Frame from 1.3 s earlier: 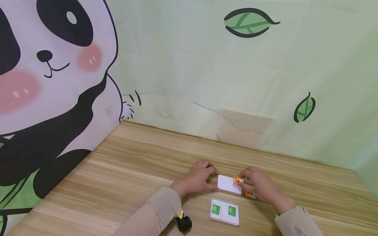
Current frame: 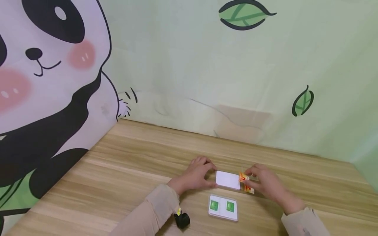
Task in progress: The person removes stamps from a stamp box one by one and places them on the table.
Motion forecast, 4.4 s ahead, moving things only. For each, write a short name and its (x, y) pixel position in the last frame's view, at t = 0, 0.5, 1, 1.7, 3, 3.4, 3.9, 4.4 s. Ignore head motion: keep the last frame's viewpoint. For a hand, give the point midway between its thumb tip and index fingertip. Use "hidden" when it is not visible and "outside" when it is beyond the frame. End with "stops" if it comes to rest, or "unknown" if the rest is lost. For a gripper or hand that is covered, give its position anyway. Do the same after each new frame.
orange and yellow stamp: (244, 178) (248, 178) (250, 180) (252, 180) (260, 188) stops
right hand: (238, 173) (242, 174) (244, 176) (245, 177) (252, 185) stops

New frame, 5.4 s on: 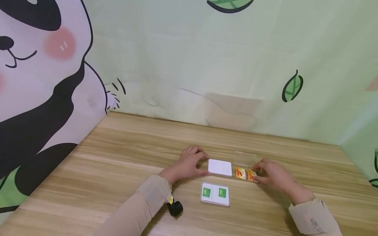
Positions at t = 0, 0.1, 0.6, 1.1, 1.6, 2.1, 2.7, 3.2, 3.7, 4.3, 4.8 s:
right hand: (245, 172) (245, 171) (244, 168) (242, 164) (242, 163) (241, 161) (239, 158) (237, 157) stops

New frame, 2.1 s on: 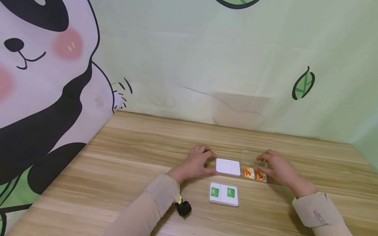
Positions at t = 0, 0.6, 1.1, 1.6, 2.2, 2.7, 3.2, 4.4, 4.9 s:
right hand: (249, 161) (247, 158) (244, 156) (243, 155) stops

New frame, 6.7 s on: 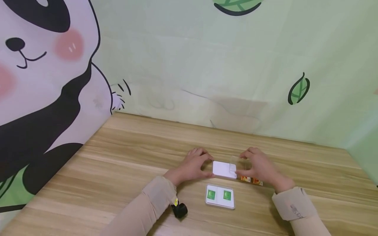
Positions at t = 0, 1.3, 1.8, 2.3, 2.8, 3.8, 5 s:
clear plastic box lid: (241, 168) (233, 168) (232, 168) (231, 168) (229, 168) (225, 168) (224, 168)
right hand: (232, 162) (224, 164) (223, 165) (222, 165) (221, 165) (218, 165) (215, 165)

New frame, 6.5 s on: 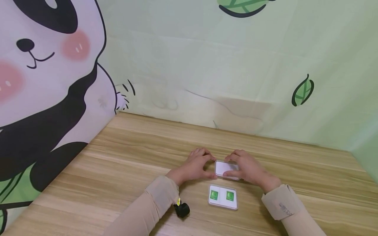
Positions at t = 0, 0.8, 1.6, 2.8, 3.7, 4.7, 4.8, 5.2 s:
left hand: (212, 164) (212, 159) (213, 153) (213, 159) (214, 175) (208, 188) stops
right hand: (219, 164) (222, 160) (226, 161) (227, 169) (227, 175) (228, 183) (227, 183) (224, 187)

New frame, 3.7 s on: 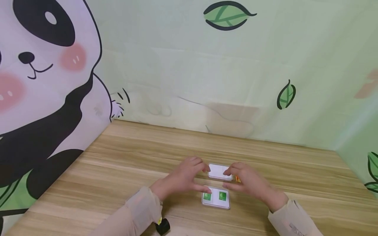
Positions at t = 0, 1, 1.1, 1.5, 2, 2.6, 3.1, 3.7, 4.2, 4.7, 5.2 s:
left hand: (207, 176) (201, 189) stops
right hand: (219, 176) (220, 183) (220, 184) (217, 187) (215, 191) (215, 191) (215, 191) (215, 191) (215, 190) stops

